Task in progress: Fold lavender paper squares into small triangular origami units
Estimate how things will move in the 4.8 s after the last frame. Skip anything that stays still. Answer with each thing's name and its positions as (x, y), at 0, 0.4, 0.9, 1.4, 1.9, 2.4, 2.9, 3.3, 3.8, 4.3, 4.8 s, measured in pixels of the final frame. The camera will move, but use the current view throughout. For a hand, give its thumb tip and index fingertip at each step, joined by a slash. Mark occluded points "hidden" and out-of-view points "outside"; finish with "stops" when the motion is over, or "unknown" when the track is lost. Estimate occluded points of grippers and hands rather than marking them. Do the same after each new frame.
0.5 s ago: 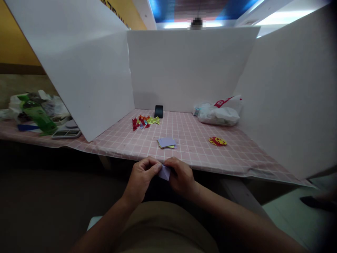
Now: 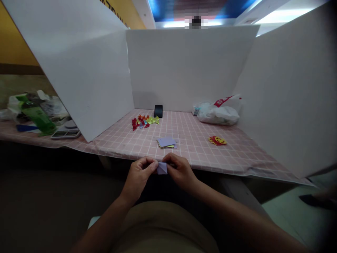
small folded lavender paper: (162, 168) (159, 164) (158, 160) (158, 161) (158, 163) (158, 162) (158, 164) stops
left hand: (160, 163)/(158, 167) (157, 161)/(157, 165) (155, 160)/(154, 160) (158, 164)/(155, 164) (160, 166)/(160, 165) (160, 165)/(159, 163) (156, 163)/(156, 161) (157, 166)/(157, 163) (157, 165)/(154, 160) stops
right hand: (168, 167)/(163, 166) (164, 159)/(163, 160) (161, 160)/(162, 163) stops

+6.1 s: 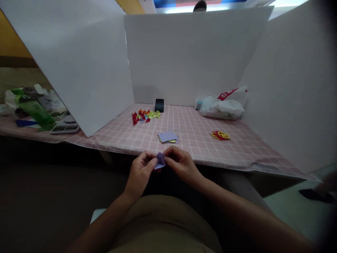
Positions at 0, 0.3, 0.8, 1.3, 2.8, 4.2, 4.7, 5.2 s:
right hand: (164, 158)/(164, 159) (160, 162)/(163, 161) (162, 159)/(164, 162) (163, 161)/(165, 163) (160, 163)/(162, 161) (162, 160)/(165, 166) (161, 162)/(163, 166) (159, 164)/(160, 163)

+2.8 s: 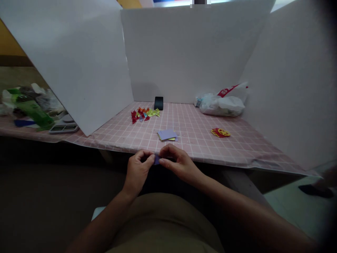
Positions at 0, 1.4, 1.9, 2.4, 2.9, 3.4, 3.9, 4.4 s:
small folded lavender paper: (156, 160) (160, 164) (158, 164) (157, 163) (159, 163) (161, 167) (161, 166) (161, 162)
left hand: (156, 155)/(156, 157) (159, 158)/(161, 162) (158, 157)/(158, 161) (155, 156)/(156, 161) (159, 159)/(158, 162) (161, 162)/(160, 166) (160, 163)/(158, 165) (166, 161)/(164, 169)
right hand: (159, 161)/(160, 159) (161, 159)/(164, 164) (159, 160)/(162, 164) (158, 162)/(159, 161) (161, 157)/(163, 164) (160, 160)/(163, 166) (160, 160)/(164, 165) (161, 156)/(167, 162)

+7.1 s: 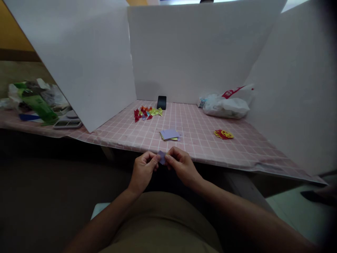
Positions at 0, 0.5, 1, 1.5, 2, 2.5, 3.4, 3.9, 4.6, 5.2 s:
left hand: (161, 156)/(158, 164) (161, 157)/(159, 165) (161, 156)/(157, 156) (159, 156)/(157, 155) (158, 157)/(159, 155) (161, 159)/(161, 154) (164, 161)/(163, 155) (163, 161)/(163, 158) (161, 159)/(160, 157) (160, 159)/(159, 159)
right hand: (164, 155)/(168, 161) (164, 156)/(168, 161) (164, 152)/(166, 159) (164, 156)/(165, 152) (164, 157)/(162, 153) (165, 156)/(164, 153) (166, 155)/(166, 156) (164, 156)/(164, 158) stops

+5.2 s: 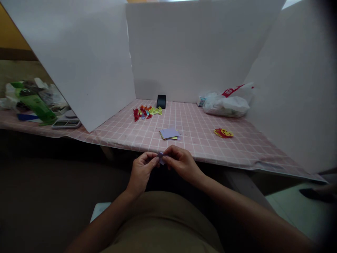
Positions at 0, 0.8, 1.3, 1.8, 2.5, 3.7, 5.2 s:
right hand: (162, 158)/(164, 158) (165, 157)/(165, 159) (164, 157)/(166, 160) (164, 155)/(168, 158) (161, 162)/(160, 152) (162, 161)/(163, 163) (162, 159)/(162, 163)

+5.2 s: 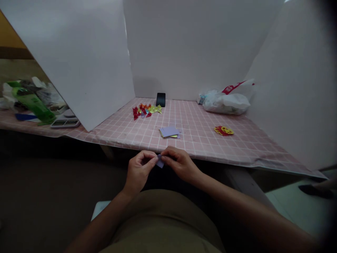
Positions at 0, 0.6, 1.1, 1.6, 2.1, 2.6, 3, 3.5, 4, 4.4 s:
small folded lavender paper: (160, 162) (163, 166) (164, 169) (163, 167) (164, 163) (159, 158) (159, 158) (160, 159) (162, 165) (159, 163)
left hand: (158, 158)/(156, 160) (161, 162)/(158, 163) (161, 165)/(159, 167) (162, 162)/(158, 161) (161, 159)/(159, 166) (156, 157)/(155, 164) (156, 157)/(155, 164) (160, 161)/(159, 168) (160, 161)/(159, 166) (158, 158)/(155, 164)
right hand: (162, 158)/(161, 162) (163, 158)/(163, 163) (164, 161)/(164, 165) (162, 159)/(164, 163) (163, 154)/(168, 161) (160, 158)/(163, 163) (160, 159)/(166, 167) (160, 160)/(163, 165) (162, 159)/(167, 169) (160, 161)/(162, 167)

